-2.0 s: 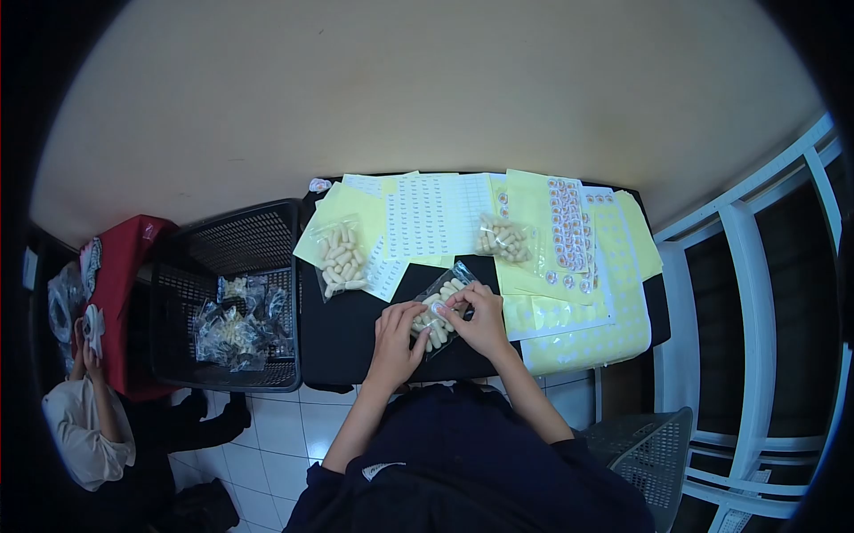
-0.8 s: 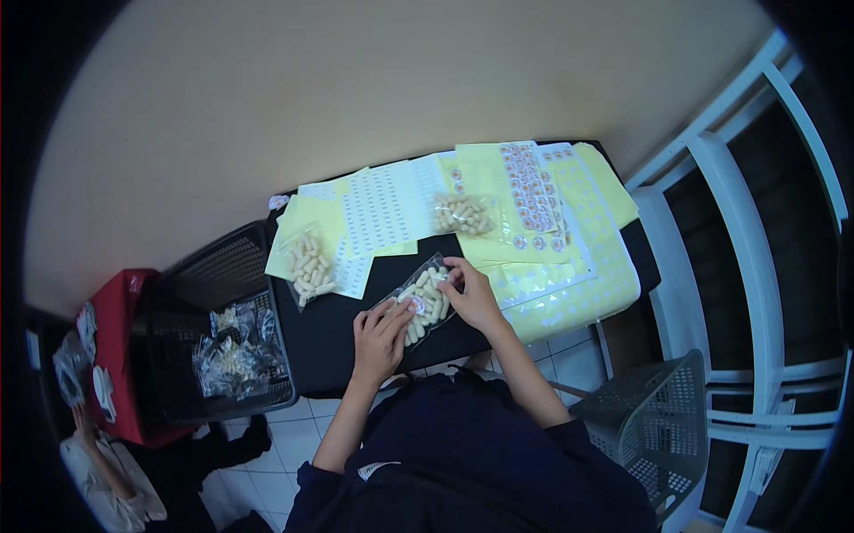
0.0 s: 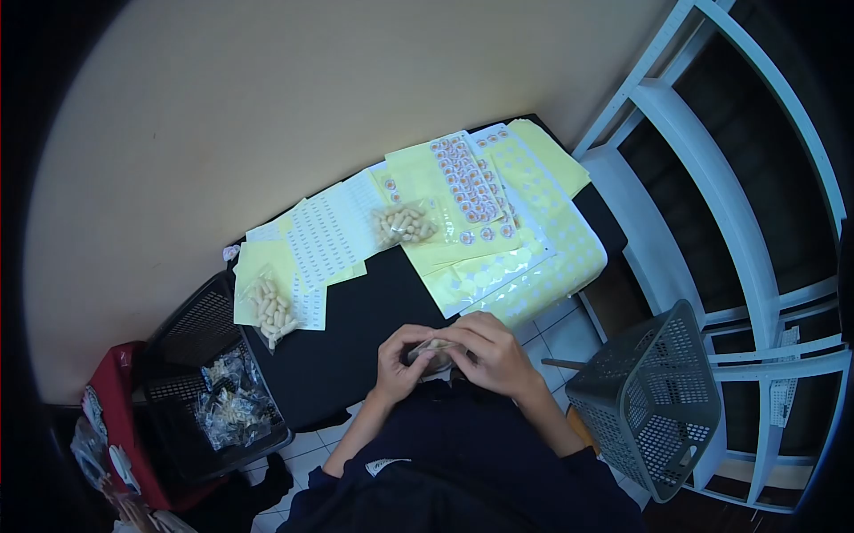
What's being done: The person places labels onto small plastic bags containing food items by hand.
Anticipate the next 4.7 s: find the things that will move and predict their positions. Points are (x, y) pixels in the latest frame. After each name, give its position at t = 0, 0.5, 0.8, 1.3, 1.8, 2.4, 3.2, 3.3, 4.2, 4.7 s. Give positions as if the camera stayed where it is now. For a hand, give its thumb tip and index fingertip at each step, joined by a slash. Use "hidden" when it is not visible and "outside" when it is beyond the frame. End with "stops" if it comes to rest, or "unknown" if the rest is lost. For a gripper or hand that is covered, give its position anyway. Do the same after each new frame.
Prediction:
clear plastic bag of pale snack sticks: (435, 356) (388, 363) (376, 364) (395, 352) (420, 329) (384, 334) (271, 346) (266, 321) (268, 286) (269, 288)
left hand: (430, 350)/(430, 338) (369, 340)/(371, 337) (369, 341)/(369, 334) (384, 328)/(383, 322) (412, 307)/(406, 301) (362, 322)/(351, 291) (252, 284)/(262, 274) (250, 256)/(262, 251) (268, 227)/(282, 233) (266, 231)/(280, 233)
right hand: (452, 347)/(443, 329) (394, 343)/(396, 336) (382, 339)/(383, 334) (398, 324)/(399, 321) (422, 301)/(425, 298) (397, 309)/(392, 312) (286, 277)/(285, 268) (279, 254)/(279, 235) (289, 233)/(290, 211) (285, 233)/(285, 208)

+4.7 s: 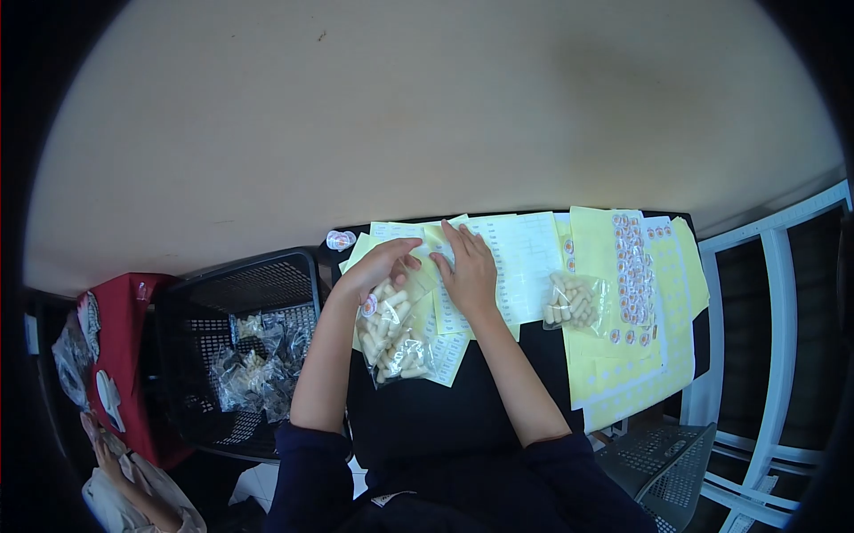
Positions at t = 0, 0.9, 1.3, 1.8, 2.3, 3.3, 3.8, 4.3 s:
clear plastic bag of pale snack sticks: (391, 314) (404, 301) (407, 304) (355, 373) (447, 479) (436, 401) (459, 420) (504, 432)
small white label: hidden hidden hidden hidden hidden (462, 300) (448, 415) (563, 467)
left hand: (414, 244)/(422, 246) (433, 242)/(432, 257) (420, 234)/(415, 225) (291, 326)/(306, 285) (420, 461)/(433, 440) (406, 397)/(419, 389) (436, 412)/(458, 396) (494, 449)/(505, 433)
right hand: (436, 254)/(448, 223) (448, 254)/(449, 241) (444, 251)/(448, 247) (441, 260)/(444, 248) (439, 261)/(443, 246) (452, 300)/(456, 293) (462, 418)/(468, 412) (501, 456)/(525, 452)

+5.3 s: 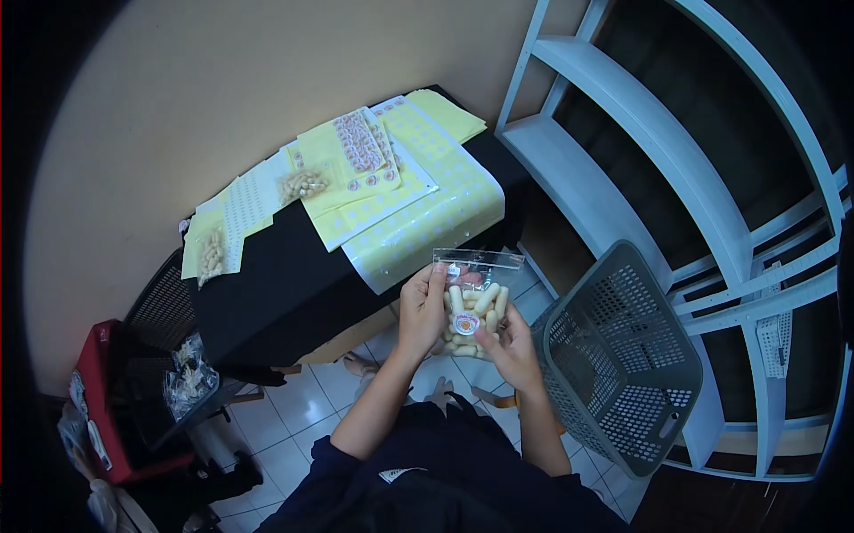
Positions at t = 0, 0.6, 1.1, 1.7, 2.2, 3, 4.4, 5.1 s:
clear plastic bag of pale snack sticks: (474, 309) (615, 347) (606, 379) stops
clear plastic bag of pale snack sticks: (304, 185) (304, 185) (311, 181) (269, 229) (294, 245) (303, 212) (230, 237) (303, 224)
round pink and orange sticker: hidden hidden hidden hidden hidden (362, 157) (224, 227) (296, 228)
left hand: (441, 264)/(464, 272) (361, 272)/(375, 267) (306, 198)/(295, 172) (263, 232)/(235, 201) (295, 201)/(300, 203) (339, 185)/(351, 164) (226, 241)/(224, 206) (300, 236)/(294, 196)
right hand: (473, 329)/(483, 294) (620, 347)/(622, 348) (457, 293)/(479, 270) (281, 210)/(282, 212) (332, 175)/(331, 175) (363, 161)/(364, 160) (236, 229)/(224, 225) (305, 245)/(297, 227)

